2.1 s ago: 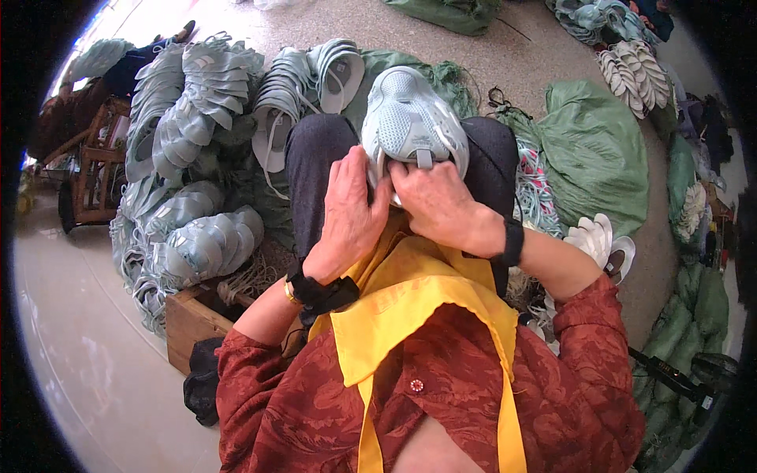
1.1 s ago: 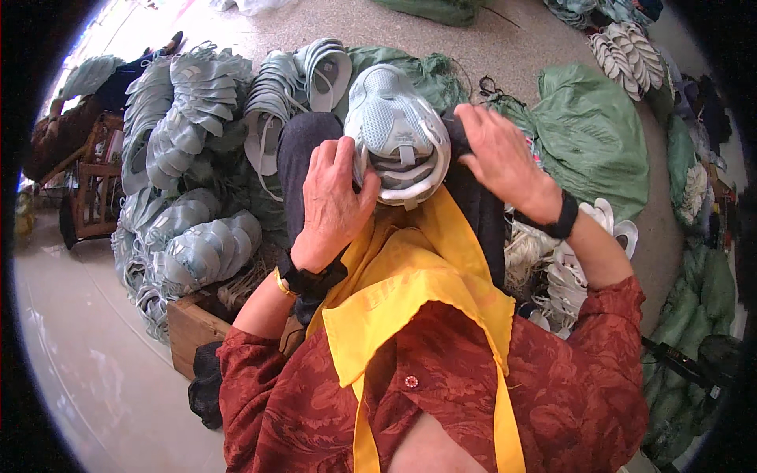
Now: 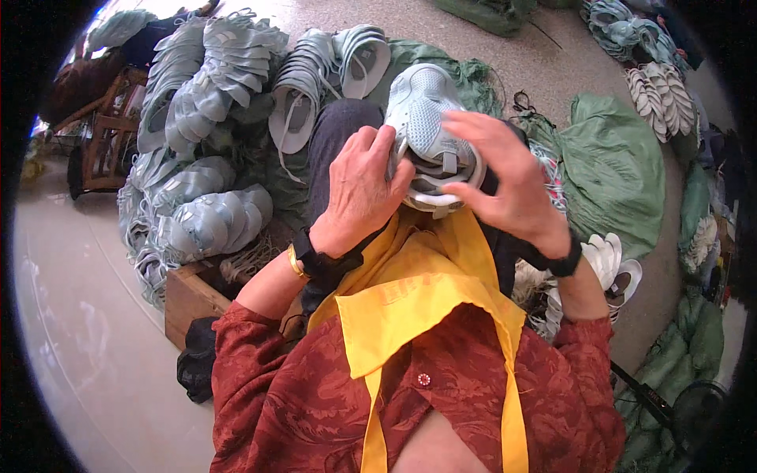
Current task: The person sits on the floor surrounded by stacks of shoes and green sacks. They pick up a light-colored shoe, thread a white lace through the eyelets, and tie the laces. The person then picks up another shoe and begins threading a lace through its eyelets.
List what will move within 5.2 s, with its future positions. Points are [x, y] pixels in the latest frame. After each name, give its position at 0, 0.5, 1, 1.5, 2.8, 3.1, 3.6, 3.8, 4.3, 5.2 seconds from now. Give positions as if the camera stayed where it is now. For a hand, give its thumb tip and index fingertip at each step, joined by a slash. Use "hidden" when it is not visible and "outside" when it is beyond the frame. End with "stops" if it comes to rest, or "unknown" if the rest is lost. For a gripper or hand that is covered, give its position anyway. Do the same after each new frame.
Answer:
stack of pale blue shoe uppers: [432, 132] [424, 112] [428, 105] [442, 123] [419, 112] [426, 116] [436, 112] [436, 114] [436, 119] [434, 132]
left hand: [400, 156]/[391, 144] [393, 151]/[392, 138] [406, 152]/[406, 136] [414, 161]/[408, 144] [412, 178]/[410, 142] [408, 176]/[406, 144] [388, 167]/[391, 141] [386, 167]/[391, 142] [388, 176]/[395, 153] [396, 175]/[389, 153]
right hand: [452, 186]/[452, 124] [431, 169]/[419, 131] [429, 173]/[418, 139] [468, 150]/[477, 111] [446, 178]/[464, 119] [440, 182]/[462, 121] [421, 186]/[445, 125] [420, 186]/[442, 125] [416, 195]/[440, 135] [509, 175]/[511, 180]

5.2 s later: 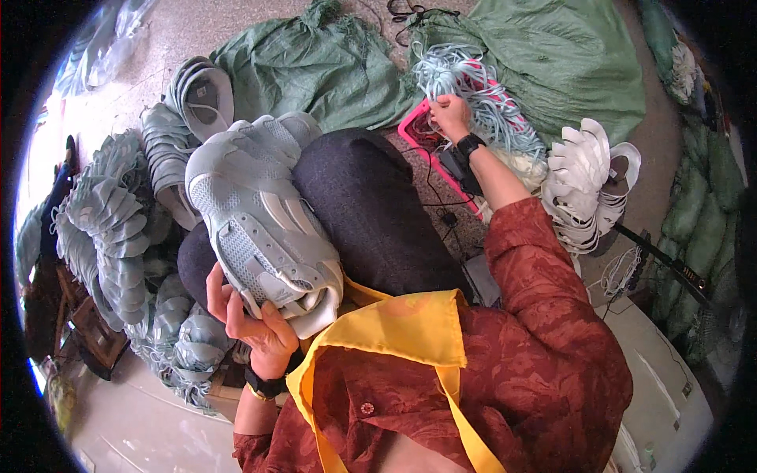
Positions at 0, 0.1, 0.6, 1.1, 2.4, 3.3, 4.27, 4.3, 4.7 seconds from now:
stack of pale blue shoe uppers: [260, 227] [262, 227] [263, 229] [266, 236] [219, 273] [219, 273] [219, 273] [219, 273] [252, 252]
pale blue shoelace: hidden hidden [446, 110] [512, 42] [274, 232] [352, 175] [270, 293] [272, 291] [346, 215]
left hand: [263, 301]/[239, 292] [263, 302]/[239, 290] [265, 295]/[238, 285] [263, 284]/[238, 275] [277, 286]/[277, 279] [202, 375]/[227, 356] [273, 304]/[270, 301] [275, 304]/[270, 301] [248, 263]/[223, 260]
right hand: [429, 101]/[435, 104] [432, 102]/[434, 105] [446, 109]/[448, 114] outside/[523, 4] [291, 294]/[293, 282] [507, 72]/[508, 76] [284, 290]/[272, 279] [288, 289]/[277, 279] [306, 260]/[297, 261]

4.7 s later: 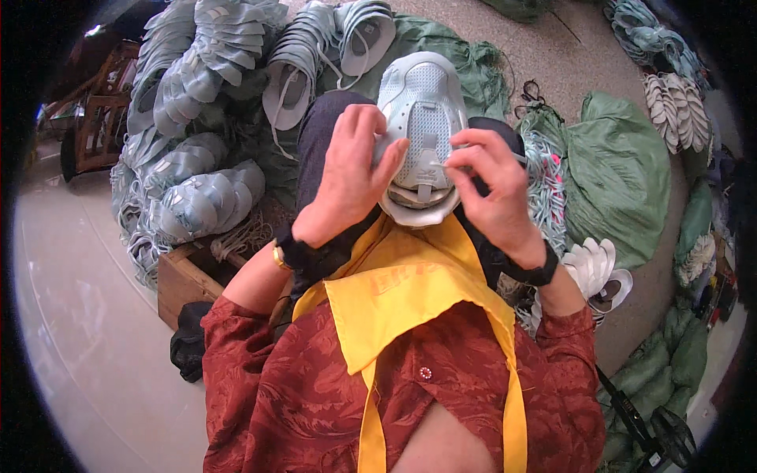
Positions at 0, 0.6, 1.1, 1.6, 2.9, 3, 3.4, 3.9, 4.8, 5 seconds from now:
pale blue shoelace: [518, 158] [509, 156] [502, 156] [448, 120] [442, 117] [440, 117] [429, 117] [419, 117] [432, 112] [429, 111]
left hand: [397, 143]/[384, 124] [404, 154]/[390, 131] [402, 153]/[384, 141] [423, 121]/[396, 114] [424, 119]/[393, 118] [426, 119]/[393, 118] [418, 123]/[394, 118] [408, 120]/[396, 116] [422, 106]/[416, 102] [424, 107]/[418, 101]
right hand: [454, 170]/[458, 163] [449, 176]/[452, 169] [455, 177]/[456, 171] [454, 125]/[458, 123] [456, 117]/[458, 113] [454, 116]/[456, 114] [443, 115]/[445, 110] [434, 118]/[440, 112] [440, 114]/[446, 108] [439, 112]/[445, 107]

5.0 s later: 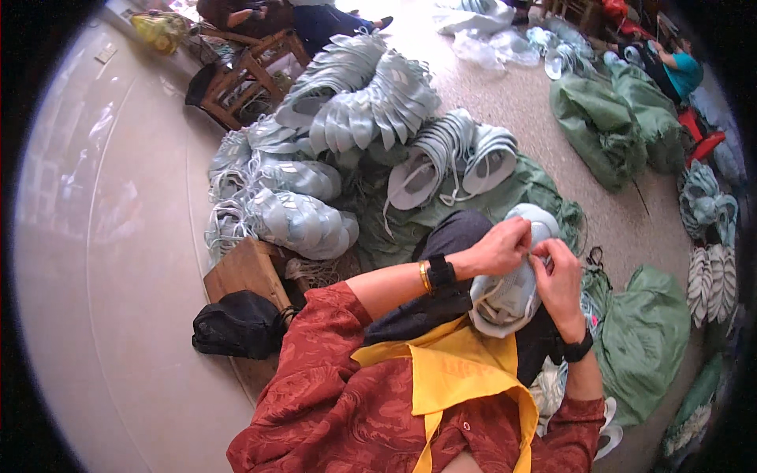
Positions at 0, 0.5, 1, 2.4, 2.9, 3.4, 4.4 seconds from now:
pale blue shoelace: [529, 252] [531, 251] [519, 238] [527, 254] [526, 253] stops
left hand: [525, 247]/[524, 242] [526, 246]/[524, 241] [511, 223]/[508, 219] [486, 222]/[485, 218] [487, 237]/[492, 232] [481, 227]/[480, 223] [205, 127]/[205, 126]
right hand: [536, 256]/[541, 254] [536, 256]/[540, 253] [527, 247]/[530, 244] [555, 283]/[557, 275] [552, 281]/[554, 269] [564, 284]/[564, 276] [629, 356]/[631, 345]

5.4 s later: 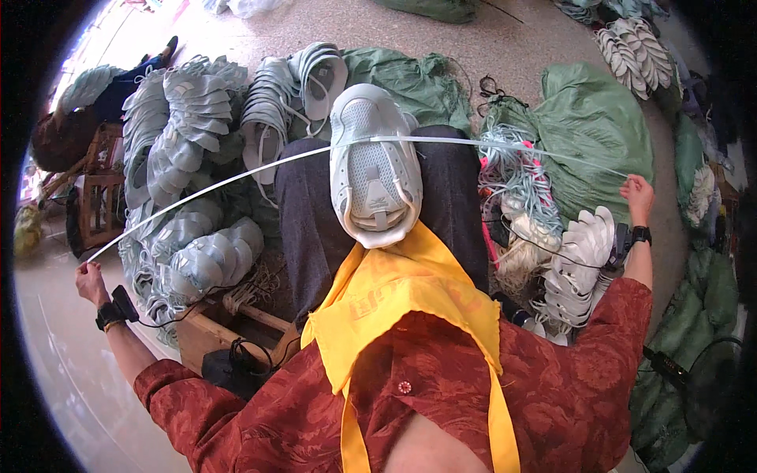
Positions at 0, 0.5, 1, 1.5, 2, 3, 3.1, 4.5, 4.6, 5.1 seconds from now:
pale blue shoelace: [378, 138] [359, 140] [371, 139] stops
left hand: [87, 262]/[87, 261] [80, 274]/[81, 274] [63, 233]/[63, 233] [280, 267]/[275, 270] [319, 173]/[314, 178] [337, 142]/[338, 143] [337, 141]/[338, 143] [353, 142]/[339, 142] [352, 141]/[335, 141] [368, 146]/[344, 140]
right hand: [630, 178]/[627, 174] [620, 149]/[617, 148] [639, 148]/[636, 151] [478, 194]/[466, 194] [419, 121]/[415, 116] [400, 129]/[393, 118] [401, 130]/[394, 118] [395, 132]/[400, 122] [396, 132]/[401, 121] [396, 150]/[400, 129]

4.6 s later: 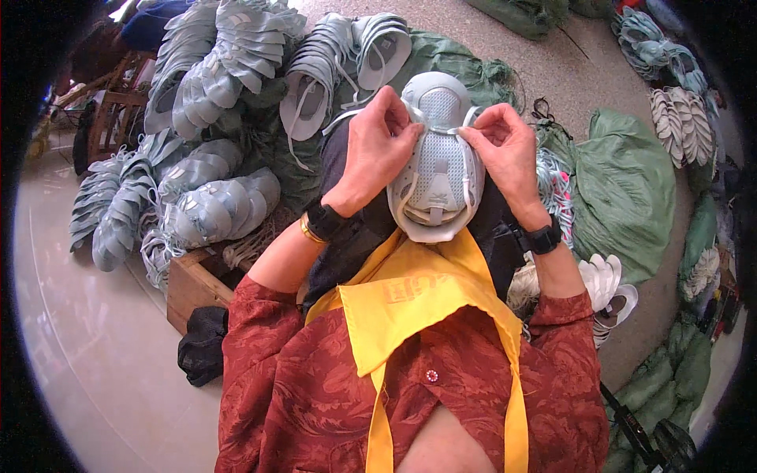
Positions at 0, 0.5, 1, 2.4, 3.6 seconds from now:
left hand: [419, 126]/[403, 120] [435, 136]/[412, 122] [452, 142]/[425, 118] [434, 143]/[423, 122] [418, 132]/[419, 122]
right hand: [463, 130]/[471, 122] [463, 150]/[472, 130] [472, 142]/[475, 132] [466, 134]/[469, 131] [437, 145]/[439, 136]

